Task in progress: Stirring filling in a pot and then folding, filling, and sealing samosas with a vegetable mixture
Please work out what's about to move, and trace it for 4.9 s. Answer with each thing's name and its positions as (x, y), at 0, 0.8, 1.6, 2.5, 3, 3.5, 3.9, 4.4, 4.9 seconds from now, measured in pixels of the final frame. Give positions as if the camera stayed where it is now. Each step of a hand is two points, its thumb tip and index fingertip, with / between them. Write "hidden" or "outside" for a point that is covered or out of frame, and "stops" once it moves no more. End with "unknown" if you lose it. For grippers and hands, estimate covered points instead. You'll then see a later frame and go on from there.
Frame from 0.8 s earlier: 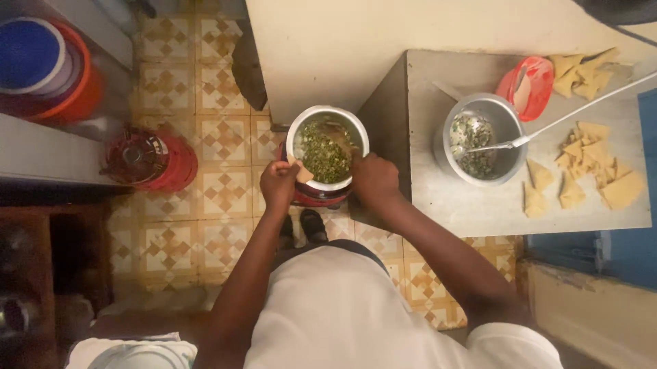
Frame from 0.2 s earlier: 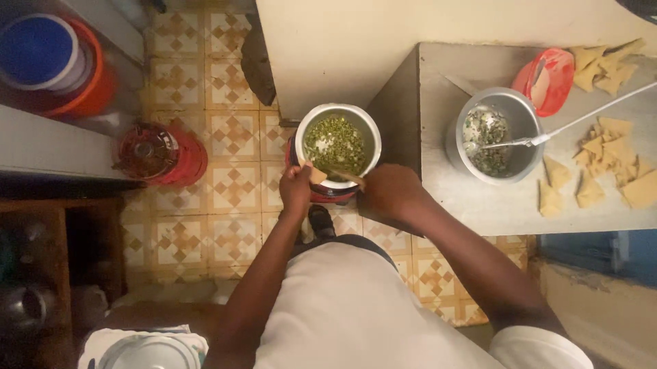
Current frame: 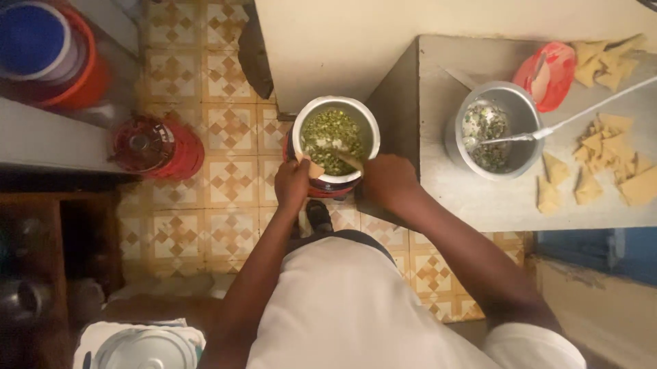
wooden spoon: (348, 159) (362, 165) (355, 156) (341, 153) (348, 163) stops
small folded brown cardboard piece: (313, 168) (316, 162) (314, 163) (315, 165) (258, 232) (209, 291) (272, 270) (356, 242) (447, 211)
left hand: (308, 159)/(307, 175) (308, 154)/(309, 167) (311, 156)/(295, 157) (307, 155)/(290, 151) (215, 239)/(215, 250) (212, 289)/(209, 294) (203, 272)/(198, 276) (268, 237)/(267, 235) (465, 211)/(461, 205)
right hand: (368, 172)/(375, 182) (381, 163)/(375, 174) (370, 187)/(371, 172) (362, 177)/(363, 173) (339, 194)/(349, 186) (345, 183)/(358, 178) (350, 183)/(358, 176) (358, 211)/(362, 213) (435, 272)/(430, 269)

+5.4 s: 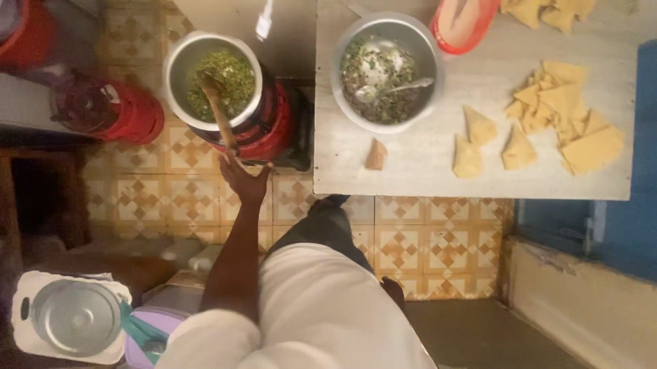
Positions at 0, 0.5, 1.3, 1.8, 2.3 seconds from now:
flat triangular pastry wrapper: (562, 99) (562, 99) (562, 99) (568, 100) outside
left hand: (269, 165)/(229, 152) (282, 136)/(261, 133) (306, 185)/(285, 190) (460, 166)/(449, 145) (410, 172)/(411, 154)
right hand: (381, 268)/(375, 268) (401, 254)/(399, 252) (562, 214)/(555, 212) (596, 104)/(593, 103) outside

